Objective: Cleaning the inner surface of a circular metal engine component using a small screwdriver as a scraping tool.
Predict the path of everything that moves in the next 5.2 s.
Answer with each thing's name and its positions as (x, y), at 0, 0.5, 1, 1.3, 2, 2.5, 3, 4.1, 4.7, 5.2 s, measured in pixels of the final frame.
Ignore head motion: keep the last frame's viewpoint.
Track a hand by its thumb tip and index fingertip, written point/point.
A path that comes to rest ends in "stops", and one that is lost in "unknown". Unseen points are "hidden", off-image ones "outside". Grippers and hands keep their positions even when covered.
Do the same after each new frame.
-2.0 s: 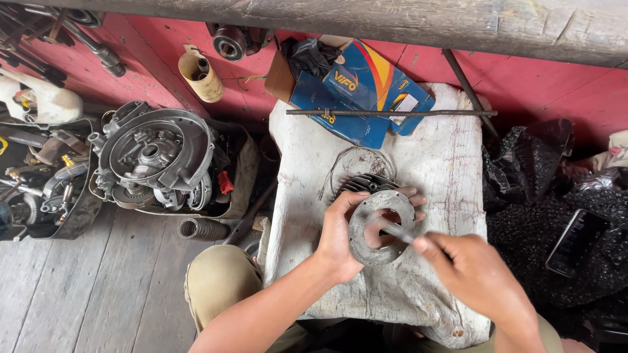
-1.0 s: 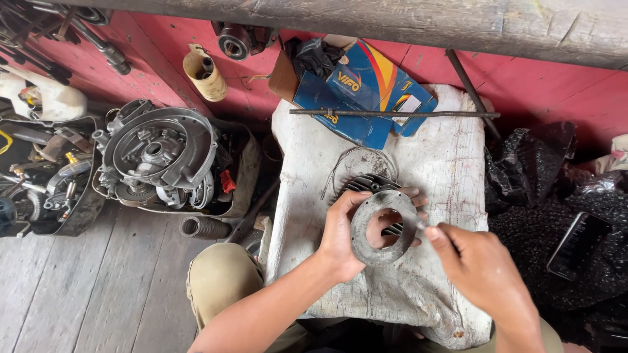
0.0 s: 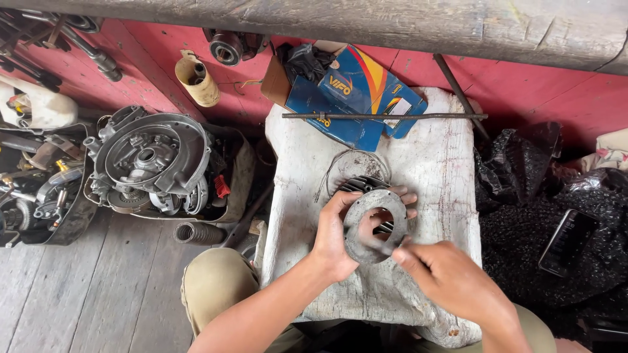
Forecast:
flat grey metal ring: (375, 226) (376, 228) (373, 225) (354, 206) (377, 226) (363, 212) (342, 197) (364, 214) (364, 216) (372, 224)
small cleaning brush with blue handle: (394, 251) (415, 229) (387, 253) (409, 253) (407, 232) (426, 218) (390, 252) (425, 219) stops
left hand: (361, 192)/(404, 190) (363, 194)/(406, 192) (360, 192)/(402, 189) (332, 177)/(375, 165) (363, 194)/(405, 189) (344, 183)/(386, 172) (312, 174)/(355, 151) (343, 187)/(387, 172) (344, 189)/(390, 176) (353, 193)/(400, 186)
right hand: (395, 253)/(419, 279) (420, 231)/(440, 261) (390, 256)/(422, 281) (410, 253)/(436, 279) (414, 238)/(436, 268) (430, 226)/(461, 260) (392, 259)/(416, 285) (430, 229)/(460, 262) (428, 228)/(456, 261) (425, 227)/(451, 259)

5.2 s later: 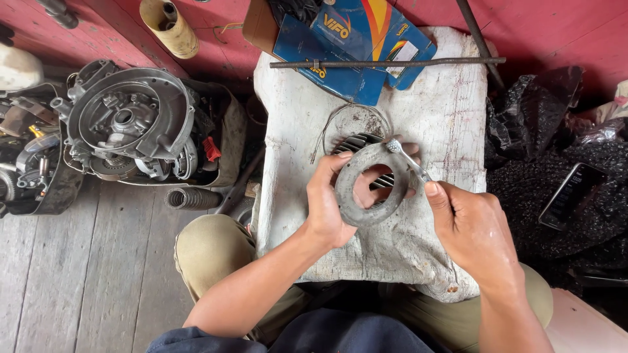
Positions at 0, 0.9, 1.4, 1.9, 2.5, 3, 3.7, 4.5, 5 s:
flat grey metal ring: (372, 185) (361, 178) (372, 185) (373, 185) (373, 184) (341, 159) (332, 156) (339, 155) (339, 155)
small cleaning brush with blue handle: (425, 177) (422, 179) (398, 199) (403, 197) (391, 211) (392, 208) (414, 185) (395, 208) (391, 213)
left hand: (351, 152)/(404, 143) (336, 149)/(387, 139) (352, 155)/(404, 144) (353, 154)/(405, 143) (357, 154)/(407, 147) (314, 135)/(361, 112) (296, 131)/(347, 104) (301, 127)/(353, 106) (301, 127)/(352, 107)
right hand: (429, 187)/(455, 220) (426, 188)/(451, 219) (403, 206)/(421, 231) (408, 204)/(419, 241) (393, 215)/(406, 235) (397, 215)/(414, 236) (417, 195)/(437, 222) (402, 214)/(422, 245) (396, 218)/(418, 245)

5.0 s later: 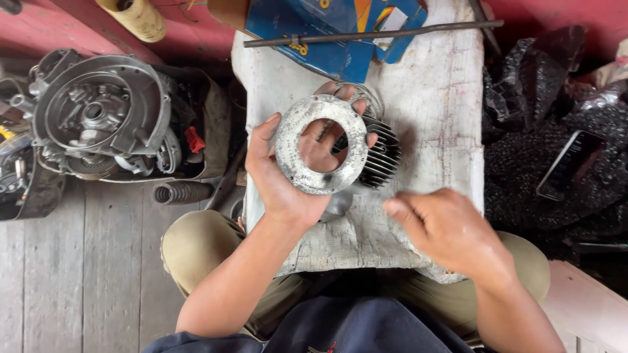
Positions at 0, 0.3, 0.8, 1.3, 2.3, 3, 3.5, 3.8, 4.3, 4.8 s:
flat grey metal ring: (321, 144) (318, 146) (351, 164) (362, 173) (363, 174) (364, 178) (362, 181) (371, 184) (401, 182) (369, 218)
small cleaning brush with blue handle: (383, 200) (384, 197) (385, 182) (385, 182) (395, 179) (416, 159) (407, 162) (415, 170) (444, 171) (427, 197)
left hand: (276, 116)/(332, 88) (277, 116)/(331, 90) (324, 135)/(378, 115) (346, 139)/(395, 128) (348, 136)/(396, 130) (352, 137)/(403, 128) (352, 129)/(413, 125) (361, 134)/(420, 137) (400, 129)/(461, 135) (368, 172)/(408, 184)
right hand: (388, 206)/(413, 231) (388, 202)/(408, 228) (391, 190)/(407, 215) (391, 192)/(410, 226) (404, 184)/(420, 209) (427, 170)/(430, 175) (418, 166)/(451, 185) (426, 174)/(456, 193) (437, 184)/(450, 192) (417, 206)/(441, 211)

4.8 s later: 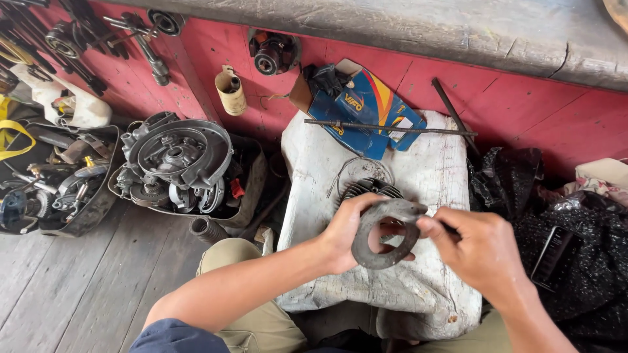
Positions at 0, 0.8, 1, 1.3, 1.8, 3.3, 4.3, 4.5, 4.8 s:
flat grey metal ring: (387, 233) (393, 236) (390, 241) (388, 245) (384, 243) (381, 232) (377, 217) stops
small cleaning brush with blue handle: (430, 222) (418, 233) (401, 243) (405, 240) (418, 226) (428, 227) (491, 270) (509, 282) (541, 303)
left hand: (388, 197)/(416, 209) (397, 201)/(423, 220) (395, 209)/(417, 228) (393, 211)/(409, 231) (382, 206)/(418, 225) (380, 198)/(414, 213) (368, 175)/(407, 196) stops
right hand: (423, 225)/(441, 236) (421, 236)/(443, 246) (405, 248)/(427, 253) (408, 244)/(416, 243) (416, 232)/(431, 246) (430, 227)/(437, 245) (546, 308)/(528, 322) (545, 313)/(529, 327) (535, 314)/(525, 334)

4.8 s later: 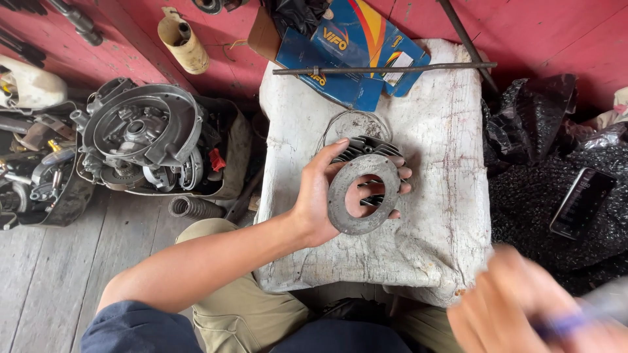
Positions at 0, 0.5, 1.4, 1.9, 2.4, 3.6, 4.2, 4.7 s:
small cleaning brush with blue handle: (584, 314) (474, 180) (415, 220) hidden hidden (503, 299) (399, 196) (397, 204)
left hand: (348, 141)/(401, 161) (343, 142)/(399, 163) (347, 147)/(397, 163) (342, 142)/(394, 162) (343, 143)/(399, 161) (339, 141)/(395, 160) (345, 154)/(394, 156) (350, 161)/(397, 162)
right hand: (576, 338)/(556, 347) (523, 180)/(421, 193) (431, 224)/(438, 251) unknown

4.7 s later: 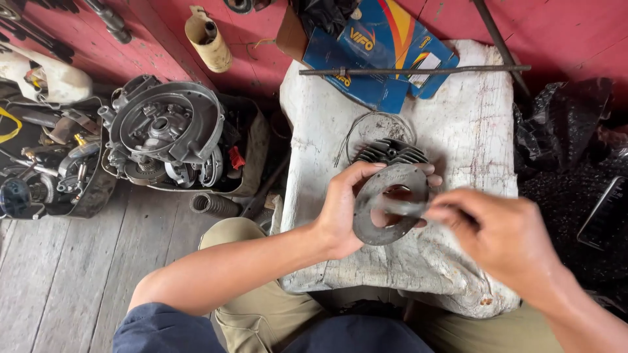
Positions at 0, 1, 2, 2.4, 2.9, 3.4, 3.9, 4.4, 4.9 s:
flat grey metal ring: (391, 204) (410, 220) (403, 210) (401, 206) (401, 203) (392, 186) (433, 191) (413, 198) (402, 189)
small cleaning brush with blue handle: (427, 211) (465, 205) (458, 190) (440, 213) (424, 223) (419, 228) (525, 198) (473, 171) (454, 192)
left hand: (381, 165)/(430, 169) (404, 174)/(450, 187) (398, 168)/(447, 184) (398, 166)/(448, 177) (396, 163)/(444, 177) (380, 139)/(411, 148) (400, 147)/(426, 172) (391, 142)/(460, 160) (391, 150)/(441, 156)
right hand: (433, 219)/(433, 209) (462, 215)/(466, 211) (463, 193)/(465, 190) (440, 220)/(445, 212) (432, 222)/(435, 219) (402, 248)/(424, 222) (479, 204)/(482, 208) (462, 187)/(461, 172) (458, 204)/(458, 195)

